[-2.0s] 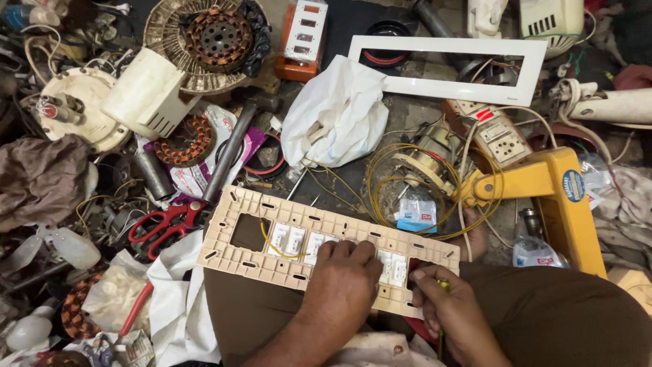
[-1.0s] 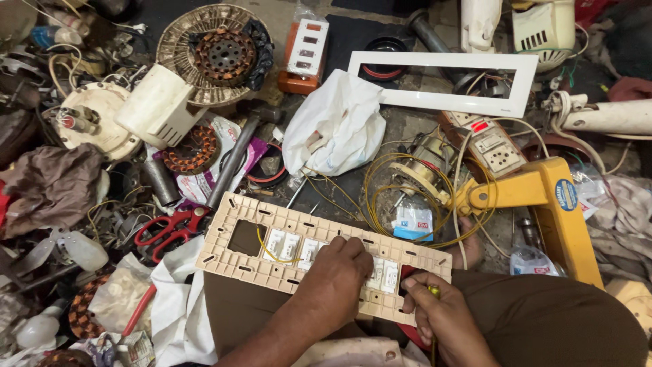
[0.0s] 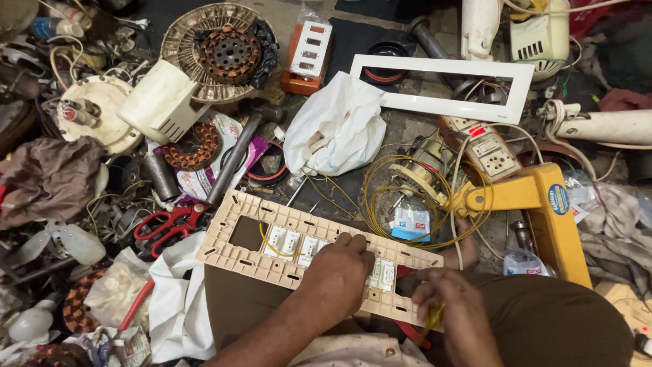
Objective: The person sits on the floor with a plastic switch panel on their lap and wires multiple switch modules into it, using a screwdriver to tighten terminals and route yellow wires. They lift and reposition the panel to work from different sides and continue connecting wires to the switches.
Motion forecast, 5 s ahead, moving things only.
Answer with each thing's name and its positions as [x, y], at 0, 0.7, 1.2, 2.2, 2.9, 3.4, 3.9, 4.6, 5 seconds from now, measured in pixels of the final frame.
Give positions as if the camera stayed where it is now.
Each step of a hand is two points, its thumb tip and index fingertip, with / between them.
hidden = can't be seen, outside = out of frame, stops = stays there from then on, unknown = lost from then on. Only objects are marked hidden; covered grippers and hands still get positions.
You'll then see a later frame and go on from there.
beige plastic switch panel: [324, 258] [309, 252] [309, 253] [311, 256] [312, 260] [316, 265] [380, 269] stops
yellow-handled screwdriver: [433, 318] [416, 266] [411, 266] [395, 258] [441, 248] [403, 248] [468, 227] stops
left hand: [356, 278]/[361, 270] [357, 274]/[359, 270] [355, 277]/[358, 273] [352, 281]/[357, 274] [351, 279]/[359, 269] [362, 278]/[361, 274] [424, 285]/[424, 282] [427, 281]/[427, 278] [426, 281]/[428, 275]
right hand: [436, 273]/[421, 277] [414, 273]/[421, 250] [403, 271]/[416, 254] [392, 264]/[409, 248] [438, 254]/[436, 237] [405, 251]/[404, 242] [477, 235]/[476, 221] stops

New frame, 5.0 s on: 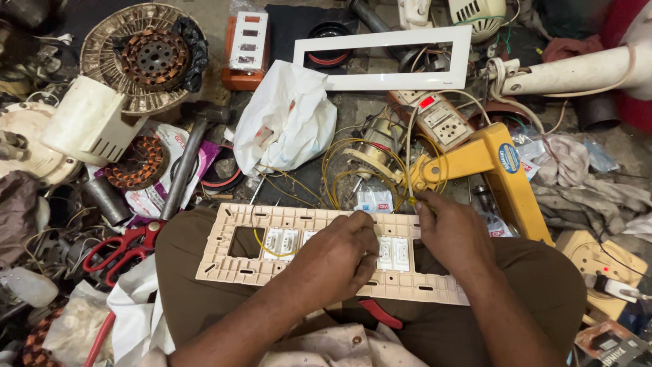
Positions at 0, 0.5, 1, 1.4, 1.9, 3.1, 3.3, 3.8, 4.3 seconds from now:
beige plastic switch panel: [330, 253] [330, 254] [330, 254] [330, 254] [327, 251] [322, 247] [325, 247] [326, 248] [311, 238]
yellow-handled screwdriver: [413, 202] [412, 202] [413, 201] [429, 200] hidden [440, 258] [444, 255] [438, 255] [394, 248]
left hand: [369, 261]/[370, 255] [371, 260]/[371, 258] [370, 261]/[370, 256] [374, 261]/[373, 261] [369, 264]/[367, 258] [369, 263]/[379, 233] [380, 259]/[384, 241] [388, 259]/[387, 247] [352, 257]/[349, 237]
right hand: [420, 207]/[420, 196] [419, 207]/[421, 197] [418, 206]/[420, 195] [423, 204]/[430, 190] [396, 260]/[395, 243] [416, 268]/[410, 240] [421, 265]/[414, 245] [420, 267]/[408, 247] [383, 254]/[384, 235]

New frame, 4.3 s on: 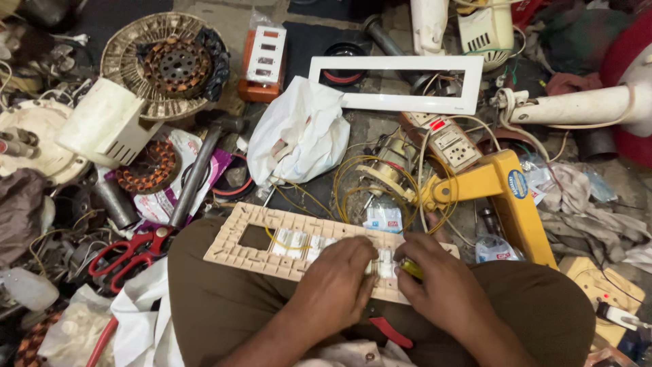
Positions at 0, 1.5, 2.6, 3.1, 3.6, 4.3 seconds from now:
yellow-handled screwdriver: [412, 269] [403, 269] [432, 274] hidden hidden hidden
left hand: [373, 277]/[372, 256] [372, 277]/[373, 267] stops
right hand: [400, 274]/[401, 255] [396, 279]/[403, 270] [431, 282]/[431, 259] [409, 278]/[425, 269] [400, 272]/[390, 248] [398, 281]/[402, 267]

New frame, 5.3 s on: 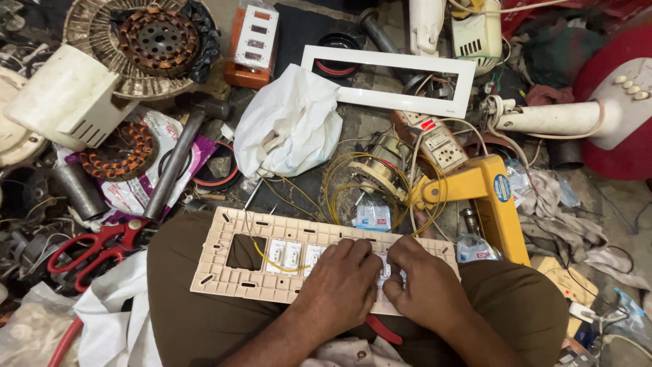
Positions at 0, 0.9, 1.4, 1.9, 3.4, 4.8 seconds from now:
beige plastic switch panel: [326, 263] [326, 261] [324, 261] [323, 260] [340, 273] [337, 275]
yellow-handled screwdriver: hidden [451, 286] [412, 275] [415, 277] [416, 298] [414, 296]
left hand: [370, 287]/[372, 272] [370, 281]/[371, 270] [369, 284]/[371, 272] [366, 282]/[371, 274] [395, 298]/[392, 284] [387, 297]/[394, 282]
right hand: [393, 280]/[395, 266] [405, 296]/[396, 278] [401, 281]/[400, 268] [406, 288]/[401, 270] [404, 302]/[405, 267] [401, 301]/[404, 269]

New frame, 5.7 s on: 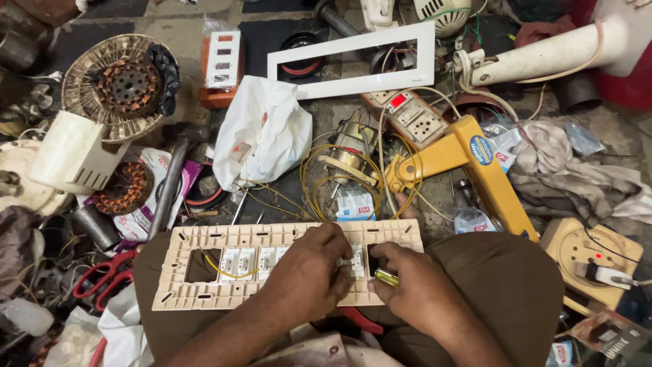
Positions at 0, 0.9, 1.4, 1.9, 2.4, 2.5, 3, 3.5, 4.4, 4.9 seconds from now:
beige plastic switch panel: [291, 265] [282, 258] [274, 265] [274, 266] [272, 262] [274, 261] [282, 262] [292, 261] [297, 243] [289, 242]
yellow-handled screwdriver: [387, 278] [385, 275] [397, 273] [371, 303] [367, 290] [365, 288] [375, 294] [402, 287] [406, 258] [380, 282]
left hand: [343, 276]/[343, 261] [351, 274]/[354, 248] [333, 286]/[339, 264] [335, 281]/[340, 275] [284, 291]/[274, 250] [251, 287]/[232, 254] [286, 295]/[288, 263] [325, 284]/[324, 275] [330, 260]/[327, 250] [327, 256]/[326, 250]
right hand: [372, 284]/[373, 249] [373, 290]/[373, 261] [377, 284]/[378, 249] [356, 286]/[359, 279] [359, 288]/[353, 263] [361, 289]/[351, 264] [361, 287]/[365, 278] [378, 284]/[380, 297] [383, 260]/[391, 261] [387, 281]/[372, 253]

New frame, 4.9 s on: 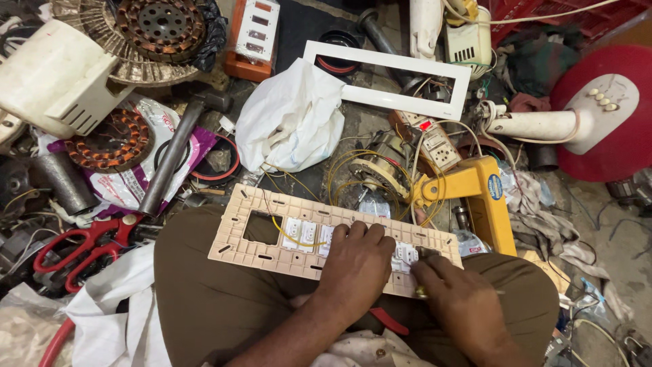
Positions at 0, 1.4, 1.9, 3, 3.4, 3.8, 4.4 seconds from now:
beige plastic switch panel: [336, 243] [336, 245] [339, 243] [327, 238] [326, 235] [323, 235] [318, 236]
yellow-handled screwdriver: [424, 292] [443, 276] [421, 274] [402, 266] [398, 262] [389, 258] [381, 261]
left hand: [385, 263]/[384, 257] [400, 262]/[402, 259] [354, 259]/[356, 239] [312, 238]/[317, 216] [300, 239]/[277, 209] [293, 245]/[277, 234] [287, 236]/[274, 237]
right hand: [429, 291]/[420, 265] [420, 271]/[415, 268] [404, 273]/[413, 242] [394, 266]/[393, 252] [389, 262]/[391, 249] [384, 263]/[390, 250] [380, 267]/[382, 252]

